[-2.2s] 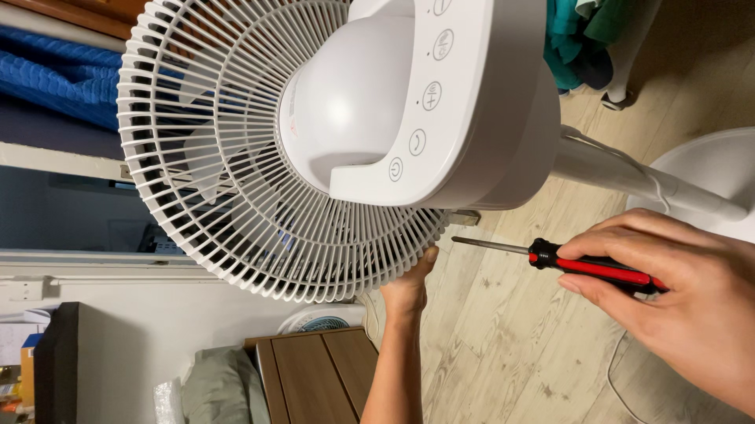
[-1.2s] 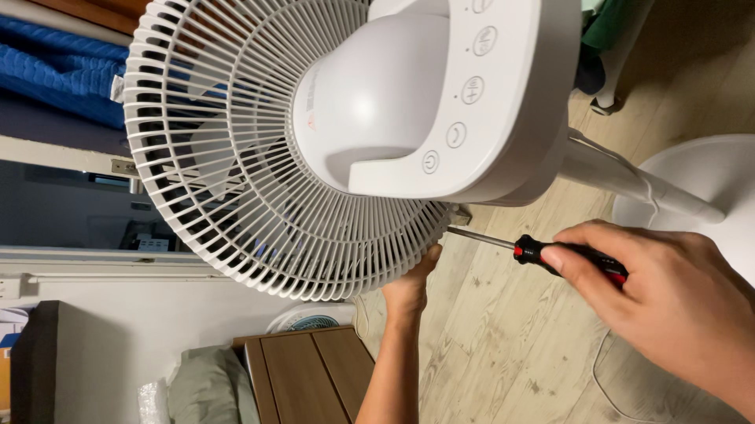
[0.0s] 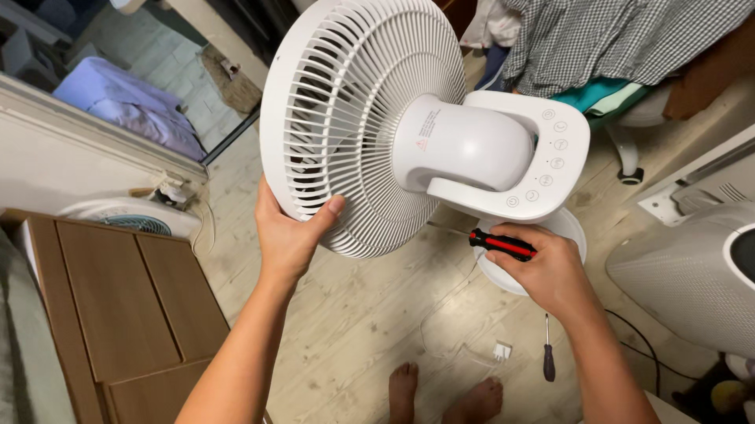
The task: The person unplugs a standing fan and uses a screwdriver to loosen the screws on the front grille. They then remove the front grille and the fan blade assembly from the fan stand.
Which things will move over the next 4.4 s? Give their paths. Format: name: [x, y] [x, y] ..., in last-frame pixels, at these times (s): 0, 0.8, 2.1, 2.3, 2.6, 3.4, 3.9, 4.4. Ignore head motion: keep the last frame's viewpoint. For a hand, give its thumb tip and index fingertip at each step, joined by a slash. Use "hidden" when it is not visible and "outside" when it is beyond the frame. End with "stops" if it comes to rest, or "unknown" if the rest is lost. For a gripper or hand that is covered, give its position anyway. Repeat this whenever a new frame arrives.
white standing fan: [431, 141] [331, 198] [331, 211] [325, 211] stops
red and black screwdriver: [484, 240] [419, 259] [416, 268] [410, 267] [413, 268] [413, 274] [413, 268] [416, 262]
left hand: [336, 199]/[296, 162] [256, 273]/[234, 253] [265, 284]/[243, 265] stops
right hand: [488, 255]/[494, 232] [424, 262]/[443, 269] [414, 271]/[433, 266] [415, 277]/[429, 270] [425, 266]/[439, 285] [424, 268]/[436, 286] [427, 273]/[438, 279] [425, 273]/[430, 262]

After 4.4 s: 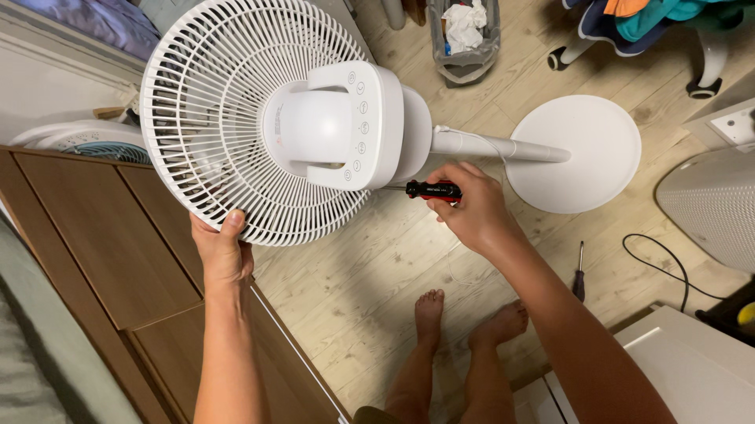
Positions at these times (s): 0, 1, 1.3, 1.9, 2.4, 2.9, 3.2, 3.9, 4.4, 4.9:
white standing fan: [309, 127] [308, 128] [310, 128] [309, 126] [312, 125] [319, 128] [322, 126] [325, 123] [326, 121] [318, 120]
red and black screwdriver: [418, 190] [421, 196] [424, 198] [422, 200] [425, 194] [425, 200] [429, 203] [434, 195] [435, 192] [429, 188]
right hand: [427, 203]/[433, 189] [432, 213]/[430, 193] [435, 215]/[433, 195] [427, 211]/[433, 200] [433, 199]/[444, 185] [440, 205]/[449, 213] [443, 200]/[456, 221] [436, 205]/[446, 200] [441, 197]/[454, 180] [436, 200]/[441, 182]

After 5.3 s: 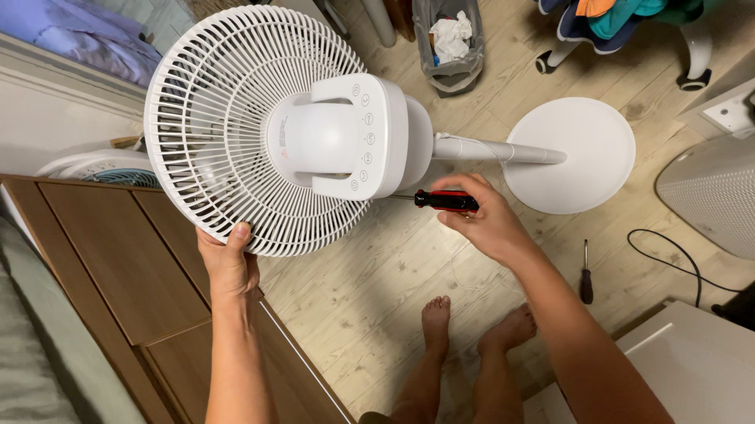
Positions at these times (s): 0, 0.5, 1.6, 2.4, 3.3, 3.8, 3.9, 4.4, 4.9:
white standing fan: [314, 138] [324, 138] [444, 65] [498, 19] outside [549, 5] [544, 11] [513, 17] [510, 16]
red and black screwdriver: [427, 199] [426, 202] [481, 223] [525, 227] [482, 222] [496, 232] [481, 234] [476, 235] [479, 243]
dark gray round fan grille: hidden hidden hidden [384, 30] [440, 28] [474, 33] [470, 37] [449, 42] [446, 43]
left hand: [245, 222]/[220, 196] [250, 221]/[223, 194] [411, 160]/[343, 118] [369, 114]/[400, 102] [409, 25]/[434, 7] [442, 29]/outside [442, 29]/outside [423, 29]/outside [411, 33]/[415, 4]
right hand: [430, 208]/[437, 190] [443, 214]/[439, 200] [491, 129]/[464, 149] [533, 127]/[515, 138] [433, 206]/[505, 154] [447, 199]/[529, 162] [439, 200]/[515, 160] [434, 203]/[510, 155] [454, 191]/[529, 154]

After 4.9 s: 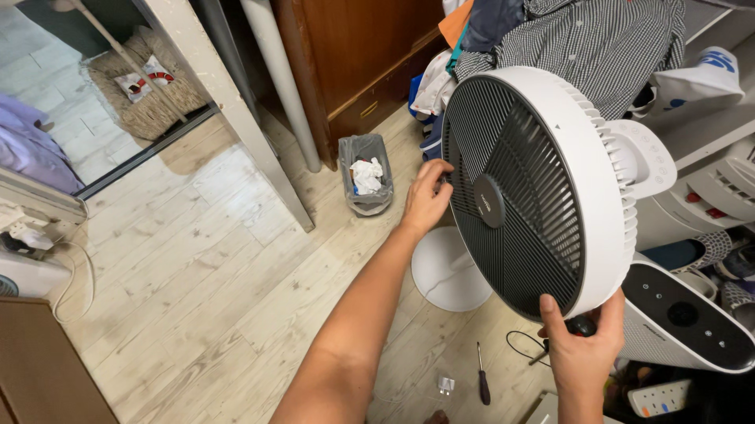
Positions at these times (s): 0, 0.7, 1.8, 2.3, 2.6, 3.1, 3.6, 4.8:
white standing fan: [557, 194] [544, 200] [547, 195] [542, 203] [542, 199] [524, 207] stops
red and black screwdriver: [573, 331] [598, 329] [593, 277] [608, 300] [591, 307] [573, 329] [569, 323] [612, 290]
dark gray round fan grille: [503, 199] [503, 206] [544, 214] [534, 223] [536, 219] [531, 214] [522, 216] [528, 214]
left hand: [447, 185]/[451, 168] [489, 122]/[454, 73] [504, 165]/[445, 121] [497, 166]/[431, 143] [497, 154]/[474, 166] [471, 174]/[459, 186] [474, 209]/[481, 211] [482, 216]/[479, 211]
right hand: [545, 295]/[594, 270] [554, 301]/[612, 270] [587, 241]/[643, 243] [600, 260]/[631, 267] [587, 271]/[606, 264] [527, 237]/[544, 219] [528, 231]/[544, 217] [605, 242]/[655, 224]

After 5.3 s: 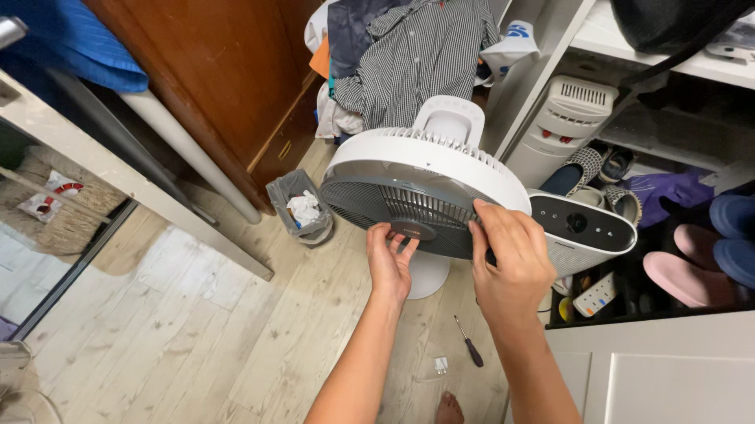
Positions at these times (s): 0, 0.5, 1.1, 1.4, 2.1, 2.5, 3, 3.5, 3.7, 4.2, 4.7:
red and black screwdriver: [491, 256] [510, 286] outside outside outside [443, 400] [428, 379] [417, 365] [413, 363] [404, 359] [400, 358]
dark gray round fan grille: [413, 221] [390, 242] [411, 318] [410, 345] [358, 397] [346, 401] [349, 376] [341, 353] [341, 365] [348, 355] [346, 350]
left hand: [388, 226]/[388, 224] [287, 222]/[336, 220] [319, 314]/[341, 301] [320, 347]/[341, 327] [312, 392]/[321, 372] [318, 393]/[320, 372] [345, 377]/[336, 342] [355, 380]/[357, 349] [360, 392]/[362, 364] [372, 383]/[376, 371] [365, 386]/[373, 368]
right hand: [477, 221]/[481, 204] [470, 271]/[473, 254] [493, 419]/[488, 405] [520, 412]/[515, 394] [552, 390]/[545, 385] [479, 395]/[476, 393] [437, 386]/[433, 383] [421, 372]/[424, 366] [417, 373]/[412, 369] [396, 376]/[400, 363] [396, 383]/[402, 367]

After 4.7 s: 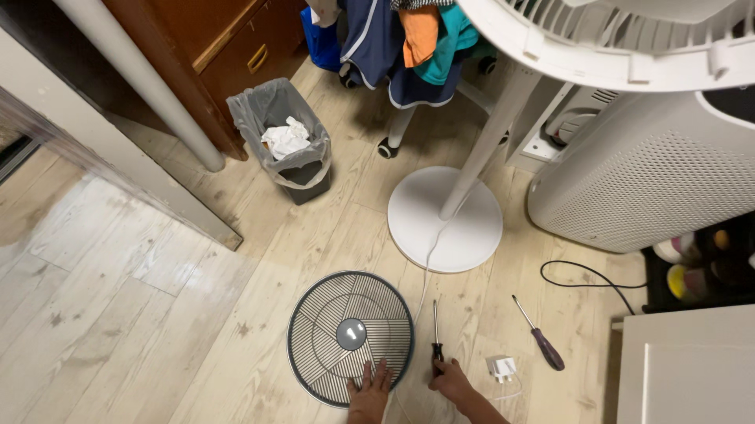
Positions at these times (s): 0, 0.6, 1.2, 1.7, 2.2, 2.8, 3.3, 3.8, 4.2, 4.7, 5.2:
white standing fan: [543, 53] [543, 53] [543, 53] [587, 40] [579, 67] [579, 44] [592, 16] [577, 34] [547, 81] [555, 58] [570, 54]
red and black screwdriver: [436, 345] [472, 357] stops
dark gray round fan grille: [350, 337] [368, 338] stops
left hand: [381, 391]/[391, 364] [477, 226]/[426, 161] unknown
right hand: [431, 384]/[435, 361] [562, 317]/[550, 288] unknown

